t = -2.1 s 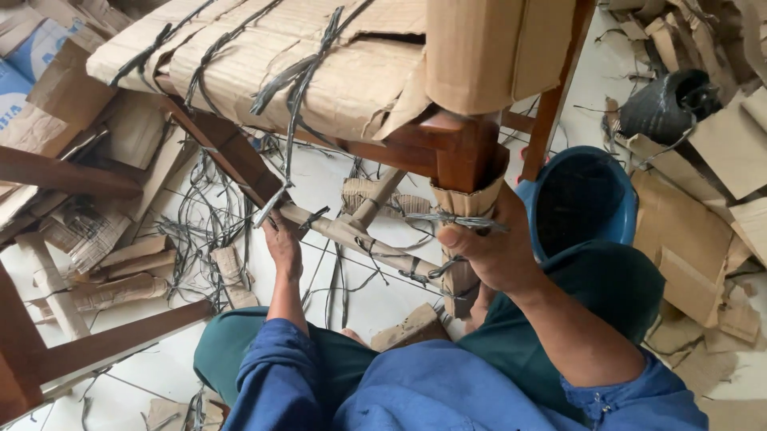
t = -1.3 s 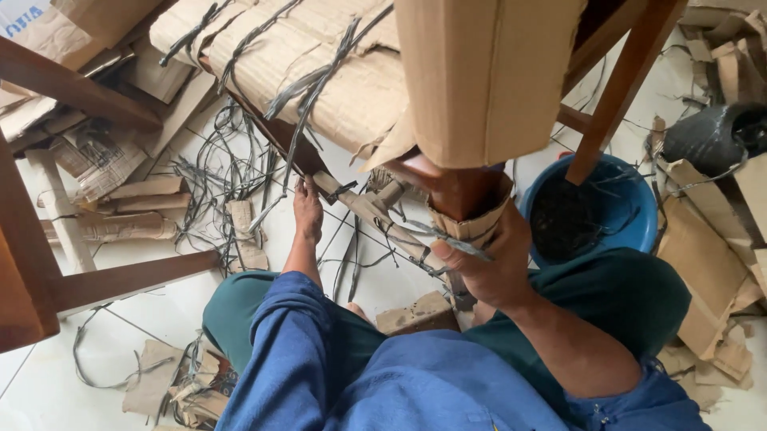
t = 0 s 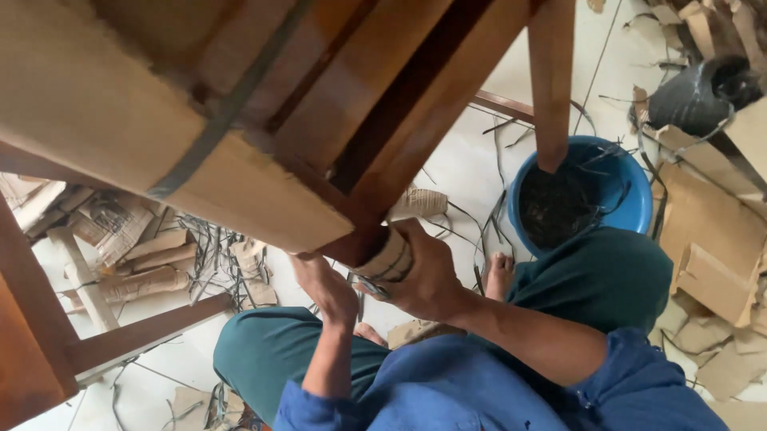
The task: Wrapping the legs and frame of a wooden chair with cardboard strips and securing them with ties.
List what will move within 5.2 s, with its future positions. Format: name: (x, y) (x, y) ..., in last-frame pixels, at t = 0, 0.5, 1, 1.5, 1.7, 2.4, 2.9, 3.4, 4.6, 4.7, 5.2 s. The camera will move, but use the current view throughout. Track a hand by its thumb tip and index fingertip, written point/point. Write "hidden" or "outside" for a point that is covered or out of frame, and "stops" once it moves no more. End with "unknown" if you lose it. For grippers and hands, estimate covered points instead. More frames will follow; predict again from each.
wooden chair partly wrapped in cardboard: (348, 120) (345, 127) (363, 86) (392, 98) (418, 89) (540, 52) (506, 48) (424, 66) (434, 145) (420, 151) (395, 159)
left hand: (325, 243)/(331, 211) (369, 245)/(346, 220) (372, 264)/(349, 244) (374, 286)/(396, 306) (390, 265)/(394, 271) (446, 188)/(427, 169) (353, 177)/(356, 172) (256, 187)/(274, 199) (448, 402)/(349, 340) (434, 413)/(335, 349) (322, 354)/(263, 345)
right hand: (365, 281)/(387, 234) (531, 155)/(541, 155) outside/(551, 52) (618, 43)/(605, 83) (644, 39)/(631, 85) (760, 45)/(734, 102) (699, 101)/(684, 118) (594, 198)/(625, 159) (373, 343)/(396, 257) (357, 349)/(376, 266) (577, 198)/(608, 136)

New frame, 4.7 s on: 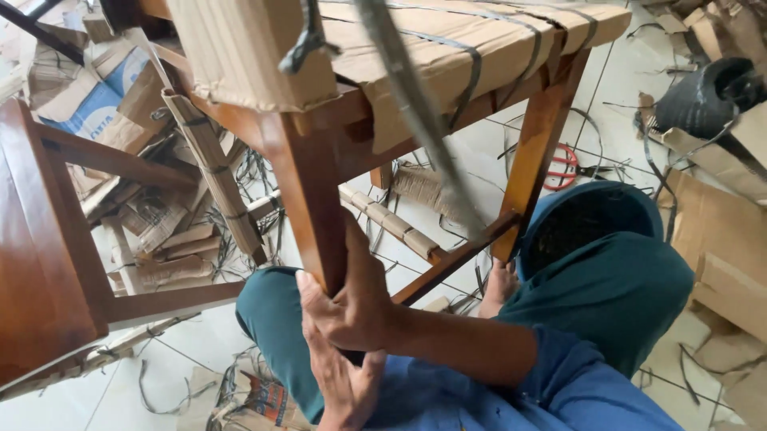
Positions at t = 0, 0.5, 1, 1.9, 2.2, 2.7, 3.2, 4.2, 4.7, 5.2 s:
wooden chair partly wrapped in cardboard: (366, 120) (358, 132) (353, 126) (373, 109) (377, 108) (382, 106) (372, 69) (350, 82) (385, 86) (417, 90)
left hand: (379, 348)/(303, 295) (299, 308)/(248, 295) (280, 292)/(261, 281) (293, 257)/(281, 250) (294, 249)/(284, 240) (299, 244)/(291, 236) (297, 228)/(289, 216) (269, 215)/(298, 208) (285, 226)/(306, 210) (441, 309)/(458, 301)
right hand: (303, 273)/(323, 209) (512, 165)/(549, 115) (522, 128)/(539, 157) (525, 118)/(547, 157) (511, 101)/(534, 146) (497, 91)/(511, 134) (508, 74)/(528, 115) (536, 172)/(561, 152) (539, 202)/(566, 183) (534, 222)/(571, 193)

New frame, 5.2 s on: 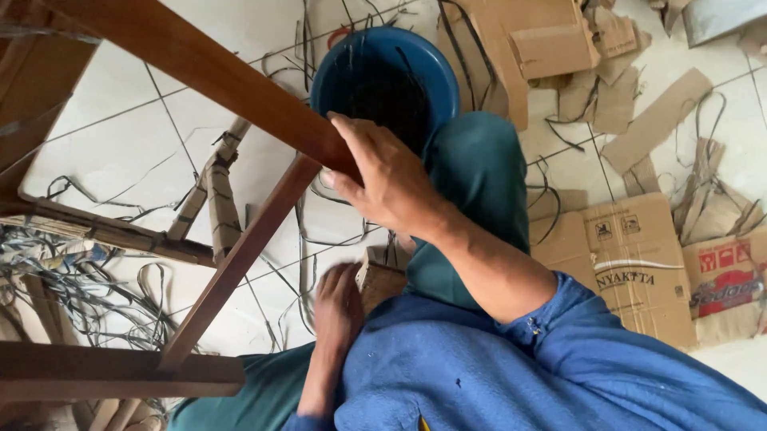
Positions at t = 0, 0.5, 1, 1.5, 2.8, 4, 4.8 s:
wooden chair partly wrapped in cardboard: (84, 132) (177, 91) (103, 263) stops
long brown cardboard strip: (657, 120) (657, 120) (657, 120) (657, 122) (631, 85) (231, 347) (294, 229)
left hand: (351, 286)/(357, 267) (391, 282)/(391, 271) (386, 288)/(387, 273) (389, 285)/(389, 273) (399, 257)/(394, 244) (245, 333)/(261, 316) (300, 329)/(285, 331)
right hand: (326, 173)/(332, 115) (326, 162)/(331, 102) (525, 122)/(511, 107) (609, 163)/(629, 148) (661, 86)/(655, 74) (347, 219)/(337, 216) (338, 182)/(347, 188)

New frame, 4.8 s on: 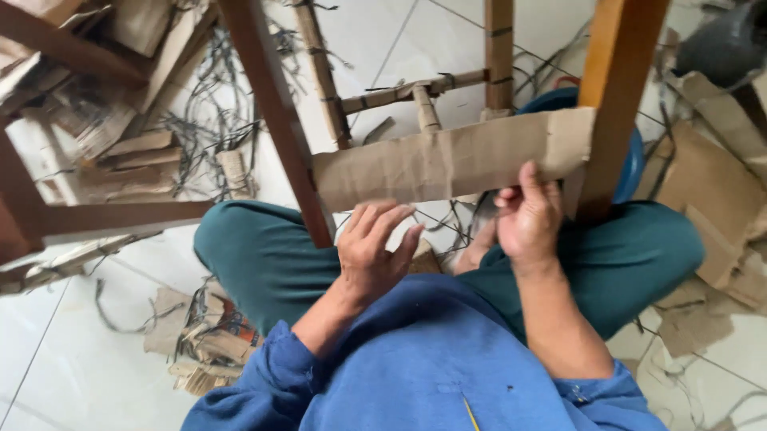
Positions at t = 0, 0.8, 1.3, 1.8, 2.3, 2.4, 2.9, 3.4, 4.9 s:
long brown cardboard strip: (453, 159) (451, 160) (439, 156) (424, 161) (453, 159) (454, 165) (499, 157) (482, 160) (496, 156)
left hand: (425, 218)/(419, 208) (489, 173)/(490, 127) (407, 176)/(404, 154) (404, 177)/(400, 162) (447, 185)/(464, 128) (478, 164)/(488, 147) (494, 152)/(492, 151) (506, 162)/(492, 155) (569, 157)/(543, 139)
right hand: (529, 160)/(524, 171) (494, 177)/(514, 126) (487, 165)/(519, 141) (512, 132)/(521, 143) (520, 121)/(512, 115) (523, 122)/(518, 128) (544, 122)/(554, 99) (693, 102)/(675, 102) (567, 213)/(563, 218)

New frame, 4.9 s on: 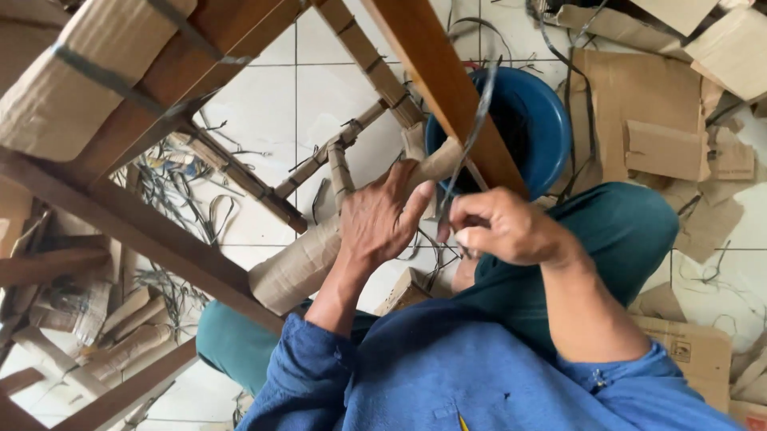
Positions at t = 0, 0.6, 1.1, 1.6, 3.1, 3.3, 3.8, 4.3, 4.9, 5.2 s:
long brown cardboard strip: (360, 225) (360, 227) (362, 222) (361, 223) (346, 230) stops
dark plastic tie: (475, 132) (464, 179) (473, 170) (474, 181) (429, 188) (430, 185) (401, 185) (410, 192) (417, 186) (410, 180)
left hand: (431, 188)/(413, 172) (428, 207)/(417, 167) (410, 203)/(412, 172) (409, 204)/(411, 175) (420, 191)/(421, 195) (413, 192)/(409, 190) (403, 194)/(407, 197) (405, 188)/(411, 189) (418, 192)/(416, 197) (413, 190)/(412, 193)
right hand: (458, 236)/(458, 242) (415, 242)/(421, 245) (440, 187)/(431, 193) (513, 169)/(492, 173) (431, 182)/(439, 198) (455, 173)/(451, 196) (402, 200)/(411, 205) (414, 183)/(414, 190) (410, 176)/(410, 183) (417, 185)/(418, 180)

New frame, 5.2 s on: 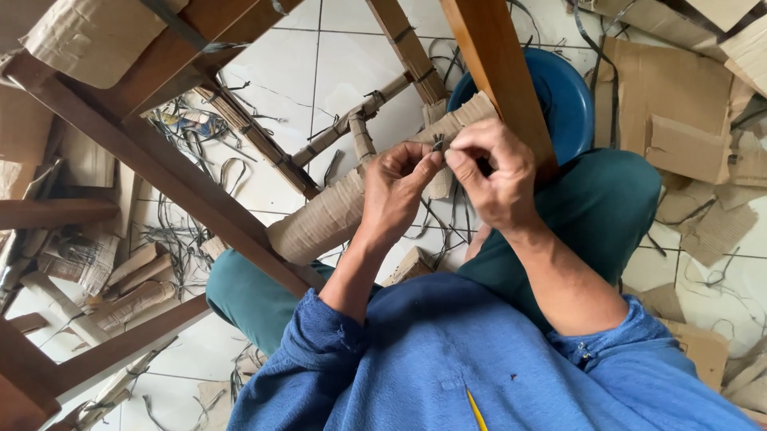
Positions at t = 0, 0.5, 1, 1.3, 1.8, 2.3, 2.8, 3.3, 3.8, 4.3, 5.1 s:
dark plastic tie: (440, 144) (438, 148) (449, 145) (448, 144) (450, 156) (446, 128) (456, 152) (444, 147) (438, 145) (442, 140) (443, 127)
left hand: (441, 155)/(439, 159) (436, 154)/(439, 152) (452, 152)/(450, 143) (450, 146)/(452, 139) (430, 150)/(439, 151) (428, 152)/(437, 159) (459, 145)/(442, 126) (442, 128)/(439, 147) (436, 124)/(436, 147) (446, 119)/(451, 116) (438, 110)/(435, 91)
right hand: (448, 147)/(449, 143) (445, 151)/(442, 145) (460, 142)/(452, 135) (452, 144)/(436, 125) (466, 139)/(472, 146) (464, 156)/(456, 138) (458, 156)/(449, 165) (448, 170)/(451, 175) (411, 126)/(408, 134) (417, 185)/(416, 199) (438, 137)/(438, 110)

